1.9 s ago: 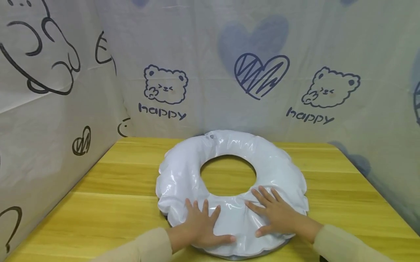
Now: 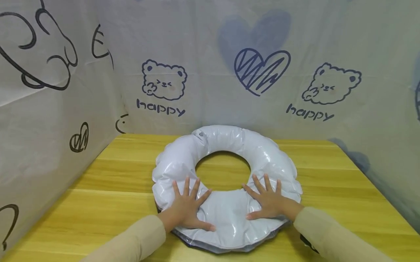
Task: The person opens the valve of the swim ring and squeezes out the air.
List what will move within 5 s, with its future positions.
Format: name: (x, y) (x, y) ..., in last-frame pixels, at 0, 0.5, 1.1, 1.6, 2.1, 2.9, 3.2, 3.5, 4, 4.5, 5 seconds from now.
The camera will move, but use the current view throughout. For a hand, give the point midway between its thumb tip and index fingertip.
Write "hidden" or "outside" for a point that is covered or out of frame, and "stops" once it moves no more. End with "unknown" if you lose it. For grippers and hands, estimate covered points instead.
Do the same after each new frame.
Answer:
right hand: (242, 196) (240, 198) (230, 205) (228, 210) unknown

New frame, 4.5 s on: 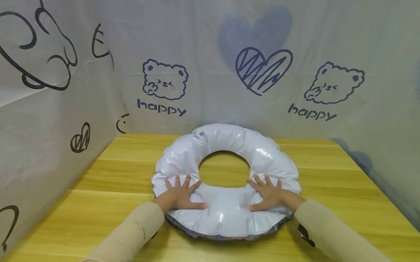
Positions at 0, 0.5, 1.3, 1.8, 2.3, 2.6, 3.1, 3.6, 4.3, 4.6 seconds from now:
white inflatable swim ring: (226, 183) (228, 187) (229, 188) (230, 189) (231, 191) (230, 192) (229, 191) (226, 188) (227, 189) (228, 191)
right hand: (244, 189) (255, 187) (270, 175) (230, 202) (223, 215) (222, 216) (222, 214) (229, 210) (244, 206) (259, 199)

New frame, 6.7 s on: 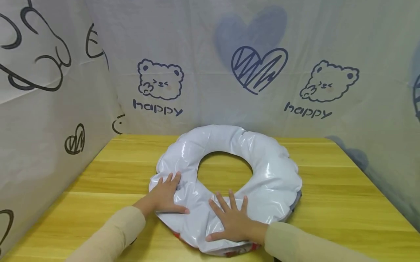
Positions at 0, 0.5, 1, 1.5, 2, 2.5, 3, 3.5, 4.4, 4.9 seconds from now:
left hand: (184, 187) (184, 188) (187, 199) (192, 209) (201, 219) (212, 230) (192, 185) (194, 173) (200, 186) (200, 186)
right hand: (207, 213) (212, 212) (236, 208) (252, 202) (262, 192) (270, 182) (258, 185) (237, 205) (230, 208) (230, 209)

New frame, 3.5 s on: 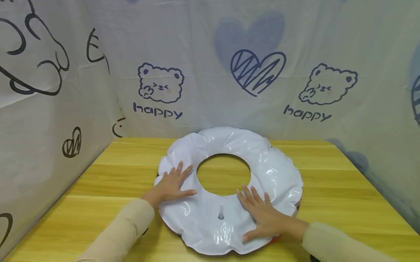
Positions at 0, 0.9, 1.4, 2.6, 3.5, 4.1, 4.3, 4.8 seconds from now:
left hand: (193, 176) (200, 189) (200, 188) (221, 208) (164, 168) (169, 175) (168, 179) (188, 186)
right hand: (236, 208) (229, 211) (229, 212) (234, 210) (286, 170) (289, 173) (291, 172) (275, 169)

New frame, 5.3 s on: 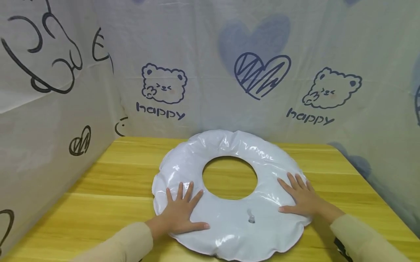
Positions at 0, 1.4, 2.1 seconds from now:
left hand: (205, 202) (183, 175) unknown
right hand: (274, 190) (271, 179) (263, 181)

